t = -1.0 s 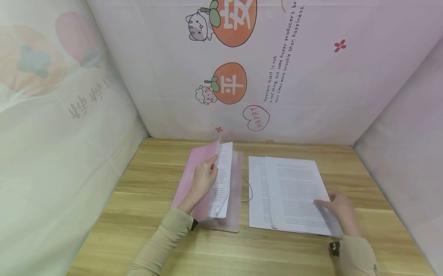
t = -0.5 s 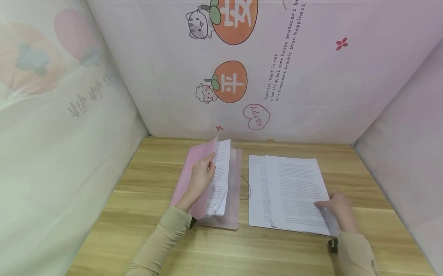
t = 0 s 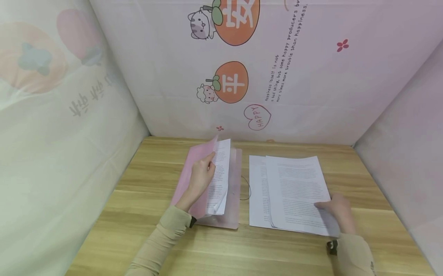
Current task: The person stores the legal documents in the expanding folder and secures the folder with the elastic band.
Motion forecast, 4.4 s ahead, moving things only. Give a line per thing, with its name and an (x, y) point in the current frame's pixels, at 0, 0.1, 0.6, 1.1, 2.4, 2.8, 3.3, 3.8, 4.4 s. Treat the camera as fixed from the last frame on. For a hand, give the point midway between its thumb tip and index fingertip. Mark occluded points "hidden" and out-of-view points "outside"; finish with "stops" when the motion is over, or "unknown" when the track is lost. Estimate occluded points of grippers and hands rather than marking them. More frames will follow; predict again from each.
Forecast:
set of printed white documents: (299, 192) (299, 192) (300, 194) (300, 192) (291, 184) (283, 180) (270, 176) (262, 176) (260, 174)
right hand: (326, 202) (326, 202) (328, 200) (337, 196) (328, 188) (318, 184) (304, 181) (295, 181) (293, 178)

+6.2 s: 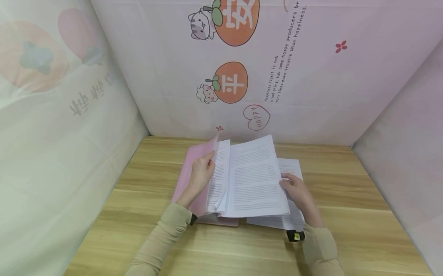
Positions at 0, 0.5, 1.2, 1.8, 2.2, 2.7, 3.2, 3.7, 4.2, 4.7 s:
set of printed white documents: (253, 178) (249, 177) (243, 177) (240, 176) (240, 176) (236, 176) (234, 176) stops
right hand: (284, 179) (280, 178) (273, 177) (268, 175) (268, 175) (262, 176) (257, 177) (257, 179) (255, 181) (250, 181)

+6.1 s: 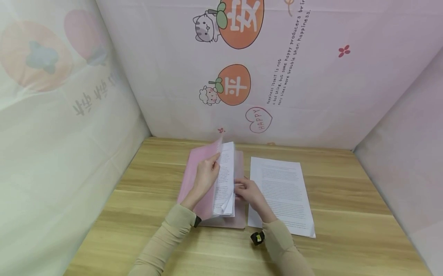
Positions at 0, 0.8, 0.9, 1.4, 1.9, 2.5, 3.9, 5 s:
set of printed white documents: (279, 195) (279, 195) (279, 195) (279, 195) (279, 195) (279, 195) (280, 195) (286, 186)
right hand: (238, 186) (263, 189) (268, 189) (289, 188) (304, 193) (306, 202) (307, 201) (319, 190)

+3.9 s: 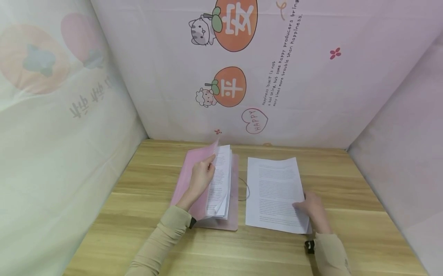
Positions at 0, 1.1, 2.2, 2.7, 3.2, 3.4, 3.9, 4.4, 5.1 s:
set of printed white documents: (276, 194) (281, 185) (265, 183) (261, 182) (260, 180) (257, 181) (248, 182) (246, 181) (240, 184)
right hand: (303, 199) (314, 188) (296, 186) (293, 185) (291, 184) (288, 184) (277, 184) (276, 183) (269, 183)

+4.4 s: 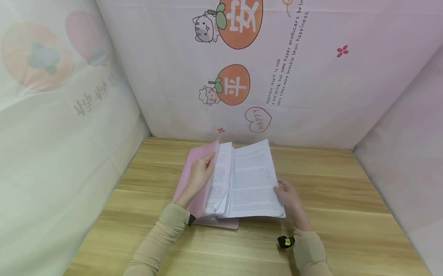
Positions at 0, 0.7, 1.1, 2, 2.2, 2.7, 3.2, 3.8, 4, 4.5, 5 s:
set of printed white documents: (249, 181) (243, 184) (243, 186) (240, 184) (239, 183) (237, 182) stops
right hand: (279, 183) (272, 183) (272, 186) (268, 185) (266, 185) (262, 185) (261, 186) (254, 187) (251, 187) (246, 187) (242, 188)

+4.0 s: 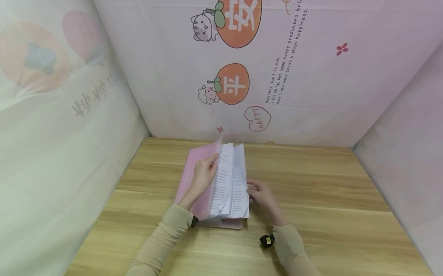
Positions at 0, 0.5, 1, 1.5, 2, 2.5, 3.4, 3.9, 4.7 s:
pink expanding folder: (208, 186) (208, 186) (209, 186) (209, 187) (210, 187) (211, 188) (212, 188) (212, 187) (217, 188)
left hand: (220, 159) (222, 159) (221, 159) (222, 160) (233, 166) (243, 183) (240, 188) (218, 186) (221, 188)
right hand: (251, 187) (246, 186) (242, 188) (241, 189) (256, 190) (262, 189) (265, 191) (263, 191) (251, 185)

